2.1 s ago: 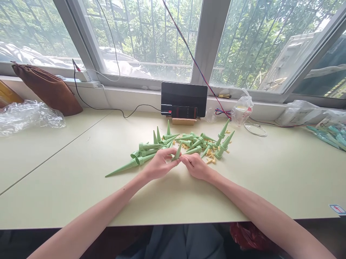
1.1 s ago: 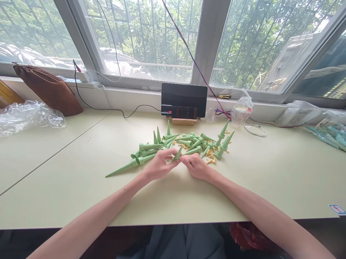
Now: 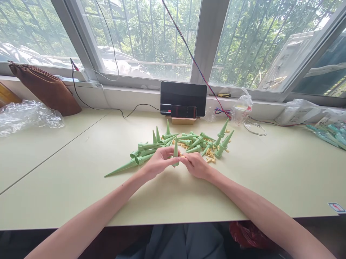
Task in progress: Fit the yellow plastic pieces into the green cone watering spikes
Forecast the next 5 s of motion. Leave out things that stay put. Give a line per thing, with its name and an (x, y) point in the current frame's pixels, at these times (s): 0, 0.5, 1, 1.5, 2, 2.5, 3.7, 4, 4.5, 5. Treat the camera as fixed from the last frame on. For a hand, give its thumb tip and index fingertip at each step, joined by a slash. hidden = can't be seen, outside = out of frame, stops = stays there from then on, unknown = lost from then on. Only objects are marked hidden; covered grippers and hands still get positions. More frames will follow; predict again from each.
green cone watering spike: (176, 153) (175, 153) (175, 152) (176, 152) (174, 150) (179, 155) (190, 157) (188, 158) (186, 156) (179, 148)
left hand: (183, 158)/(183, 158) (183, 158)/(182, 158) (183, 159)/(182, 158) (182, 158)/(182, 158) (182, 155)/(182, 153) (183, 160)/(182, 157) (180, 162)/(182, 162) (179, 162)/(181, 162) (179, 161)/(181, 161) (179, 167)/(180, 171)
right hand: (180, 158)/(189, 166) (181, 157)/(191, 165) (181, 157)/(191, 164) (181, 157)/(191, 164) (183, 153)/(191, 162) (186, 152)/(185, 151) (191, 148)/(191, 155) (187, 151)/(190, 156) (189, 151)/(189, 156) (180, 146)/(180, 150)

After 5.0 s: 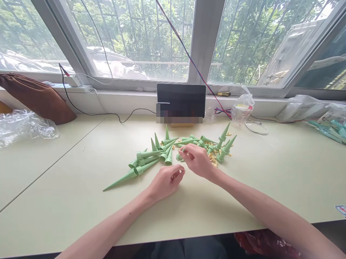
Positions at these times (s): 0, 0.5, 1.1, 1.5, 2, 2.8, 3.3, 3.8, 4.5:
green cone watering spike: (180, 155) hidden hidden hidden hidden hidden hidden hidden (198, 135)
left hand: (181, 173)/(182, 177) (182, 176)/(183, 182) (182, 177)/(183, 183) (182, 176)/(184, 183) (183, 177)/(185, 184) stops
right hand: (181, 152)/(181, 156) (197, 129)/(196, 135) (207, 134)/(204, 135) (206, 137)/(203, 139) (209, 130)/(205, 134) (208, 131)/(204, 133) (210, 130)/(206, 132) (211, 135)/(209, 135) (205, 132)/(201, 132)

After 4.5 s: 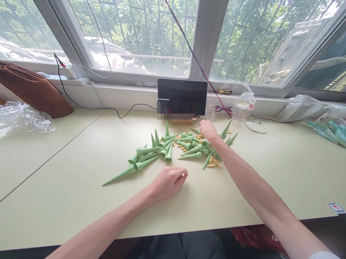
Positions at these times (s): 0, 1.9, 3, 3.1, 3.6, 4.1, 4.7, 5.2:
green cone watering spike: (197, 132) hidden (210, 132) stops
left hand: (183, 175)/(183, 182) (184, 175)/(184, 182) (183, 175)/(184, 182) (183, 175)/(183, 182) (183, 175)/(183, 183) (183, 176)/(182, 183) (182, 175)/(182, 183) (174, 157)/(172, 159)
right hand: (204, 129)/(201, 129) (211, 130)/(208, 120) (203, 140)/(197, 139) (203, 139)/(197, 139) (205, 138)/(199, 139) (193, 139)/(190, 140) (184, 154)/(180, 153) (182, 156)/(182, 158)

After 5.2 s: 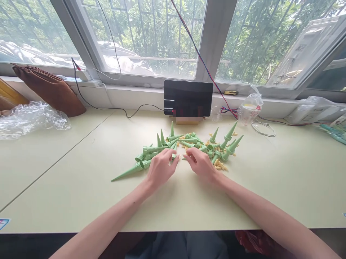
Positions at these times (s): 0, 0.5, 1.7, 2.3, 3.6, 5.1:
green cone watering spike: (174, 149) (175, 151) (181, 151) (185, 152) (183, 152) (183, 155)
left hand: (178, 157)/(177, 159) (176, 158)/(172, 158) (181, 160)/(175, 155) (186, 162)/(181, 160) (185, 161)/(181, 156) (182, 160)/(181, 163)

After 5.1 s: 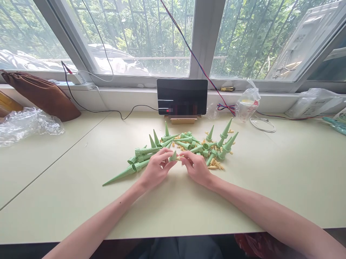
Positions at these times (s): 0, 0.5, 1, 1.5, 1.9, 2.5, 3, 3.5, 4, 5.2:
left hand: (176, 161)/(176, 164) (176, 160)/(178, 160) (176, 159)/(176, 159) (176, 161)/(177, 161) (176, 161)/(177, 162) (179, 162)/(180, 161) (179, 163)/(179, 160) (179, 161)/(179, 158) (179, 160)/(175, 161) (178, 161)/(176, 152)

